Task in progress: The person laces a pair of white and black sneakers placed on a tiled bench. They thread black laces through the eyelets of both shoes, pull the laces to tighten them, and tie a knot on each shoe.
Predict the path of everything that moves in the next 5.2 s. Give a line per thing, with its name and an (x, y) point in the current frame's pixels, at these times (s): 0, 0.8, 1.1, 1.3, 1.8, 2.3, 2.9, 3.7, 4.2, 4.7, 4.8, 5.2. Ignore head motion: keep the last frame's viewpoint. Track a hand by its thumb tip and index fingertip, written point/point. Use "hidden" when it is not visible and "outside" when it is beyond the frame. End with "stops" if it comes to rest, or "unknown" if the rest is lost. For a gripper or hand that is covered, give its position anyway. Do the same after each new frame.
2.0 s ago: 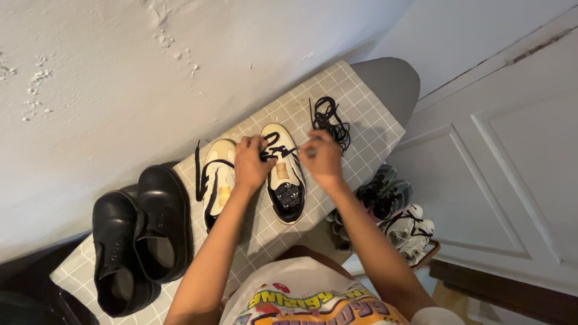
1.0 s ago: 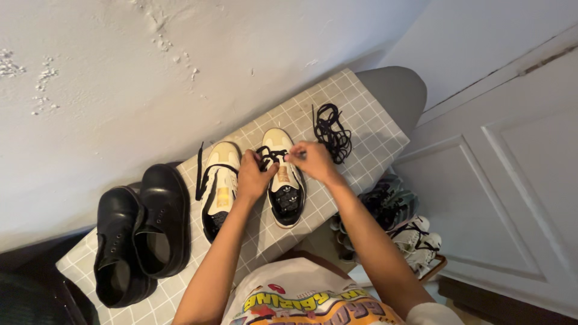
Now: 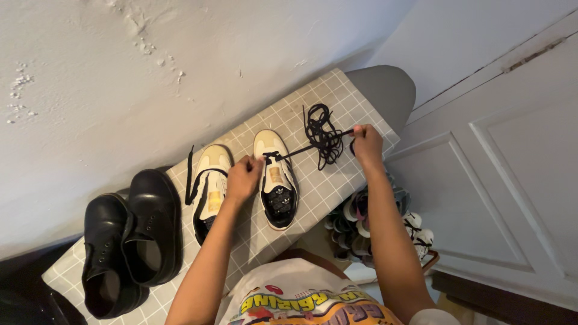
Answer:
black shoelace: (294, 153) (294, 134) (291, 121) (292, 127) (283, 134) (273, 123) (264, 149) (255, 145) stops
left hand: (262, 159)/(254, 168) (310, 108)/(310, 122) (302, 73)/(309, 88) (305, 76)/(316, 77) (281, 64)/(294, 72) (266, 45)/(286, 58) (272, 166)/(273, 164) (274, 162)/(273, 160) (275, 163)/(275, 160) (271, 165)/(269, 161) stops
right hand: (356, 125)/(355, 133) (328, 93)/(327, 92) (344, 88)/(343, 74) (319, 96)/(317, 91) (281, 142)/(287, 139) (269, 114)/(263, 110) (275, 173)/(282, 161) (284, 162)/(282, 157) (283, 160)/(279, 157) (275, 167)/(276, 161) (274, 169)/(277, 161) (278, 158)/(276, 157)

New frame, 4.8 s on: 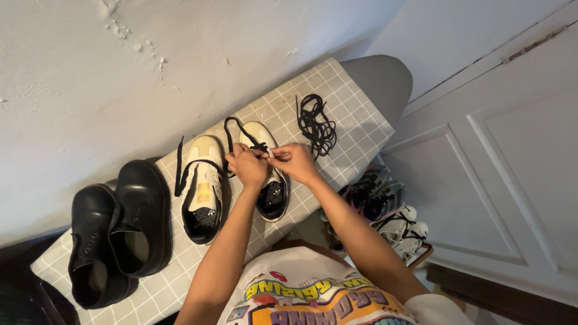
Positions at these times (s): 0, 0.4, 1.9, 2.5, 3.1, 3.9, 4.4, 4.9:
black shoelace: (249, 138) (251, 138) (261, 153) (281, 146) (267, 152) (279, 149) (262, 150) (262, 151)
left hand: (267, 157)/(265, 153) (269, 154)/(265, 152) (263, 161)/(260, 139) (262, 162)/(259, 149) (259, 166)/(243, 153) (261, 173)/(245, 165) (257, 168)/(250, 165) (249, 166)/(249, 160)
right hand: (270, 160)/(273, 152) (274, 149)/(272, 149) (274, 152)/(279, 151) (323, 114)/(323, 123) (277, 157)/(277, 146) (304, 122)/(297, 122) (270, 138)/(263, 142) (261, 157)/(262, 155)

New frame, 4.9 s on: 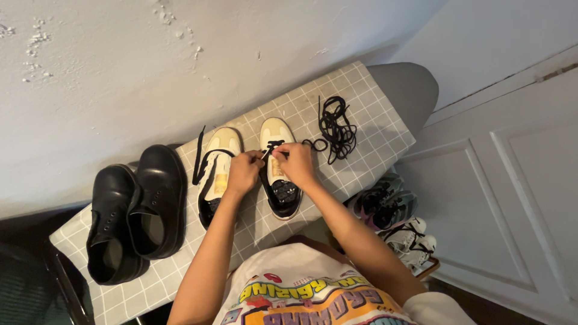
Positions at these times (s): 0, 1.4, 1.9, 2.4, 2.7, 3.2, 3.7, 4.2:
black shoelace: (275, 148) (276, 153) (260, 150) (278, 144) (280, 143) (264, 148) (263, 150) (274, 144)
left hand: (261, 162)/(262, 156) (256, 157)/(258, 154) (169, 138)/(173, 141) (270, 146)/(268, 141) (267, 144)/(266, 144) (203, 129)/(206, 140) (241, 152)/(239, 136) (269, 150)/(266, 148)
right hand: (274, 154)/(275, 151) (273, 161)/(274, 154) (285, 159)/(297, 136) (289, 160)/(308, 138) (293, 156)/(314, 136) (295, 156)/(307, 139) (290, 154)/(291, 137) (289, 153)/(286, 144)

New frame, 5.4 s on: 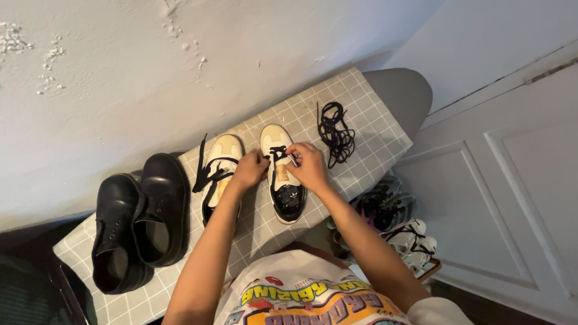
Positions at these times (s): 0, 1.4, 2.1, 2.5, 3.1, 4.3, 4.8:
black shoelace: (272, 154) (265, 155) (284, 144) (284, 145) (258, 153) (268, 155) (245, 159)
left hand: (266, 160)/(262, 159) (266, 126)/(262, 143) (267, 93)/(267, 117) (234, 80)/(247, 98) (253, 97)/(254, 88) (276, 142)/(278, 142) (279, 159)/(276, 158)
right hand: (288, 164)/(288, 152) (285, 165)/(289, 149) (309, 121)/(302, 119) (300, 129)/(295, 127) (288, 143)/(274, 130) (287, 139)/(289, 134) (286, 163)/(288, 153)

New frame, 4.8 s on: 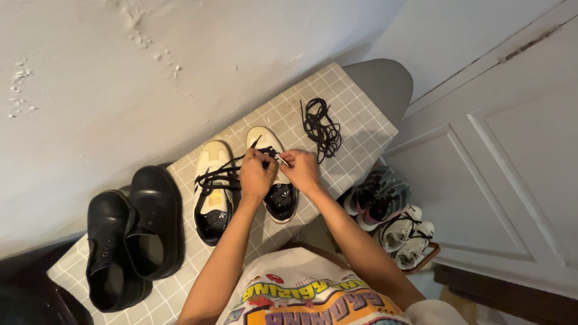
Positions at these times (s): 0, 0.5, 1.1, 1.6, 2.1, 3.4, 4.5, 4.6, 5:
white and black sneaker: (275, 175) (274, 177) (273, 177) (272, 174) (272, 174) (276, 175) (282, 171) (284, 170) (286, 167)
black shoelace: (240, 164) (240, 165) (239, 166) (276, 153) (303, 146) (272, 157) (259, 162) (259, 162) (252, 165)
left hand: (274, 162)/(271, 161) (275, 161)/(273, 160) (274, 163)/(273, 160) (270, 169)/(251, 150) (265, 170)/(253, 176) (259, 172)/(255, 166) (190, 144)/(192, 149) (179, 144)/(182, 150) (132, 160)/(128, 164)
right hand: (282, 165)/(282, 155) (284, 163)/(282, 156) (280, 161)/(281, 158) (345, 128)/(342, 125) (486, 101)/(486, 100) (269, 166)/(273, 163) (290, 163)/(303, 142) (291, 161)/(307, 141) (294, 159)/(304, 146)

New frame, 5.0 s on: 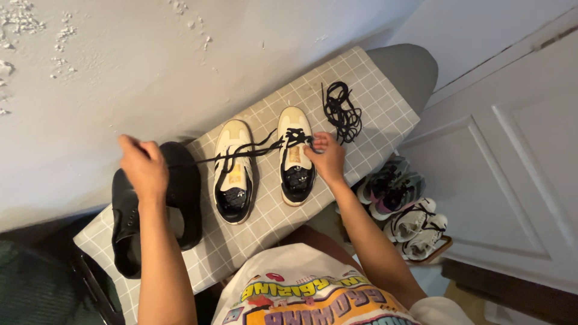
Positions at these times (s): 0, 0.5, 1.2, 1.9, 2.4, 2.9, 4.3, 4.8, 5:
black shoelace: (262, 152) (272, 150) (280, 140) (271, 129) (271, 136) (284, 136) (280, 137) (289, 134) (289, 132)
left hand: (144, 141)/(139, 145) (220, 153)/(212, 144) (277, 131)/(272, 142) (250, 73)/(268, 88) (276, 97)/(291, 97) (287, 117)/(298, 116) (288, 121)/(291, 124) (291, 123)/(294, 125) (290, 127)/(295, 126)
right hand: (305, 148)/(316, 136) (306, 150)/(310, 142) (303, 154)/(309, 143) (310, 157)/(315, 152) (303, 135)/(306, 134) (304, 116)/(308, 105) (298, 146)/(308, 138) (304, 119)/(303, 114) (306, 122)/(304, 117)

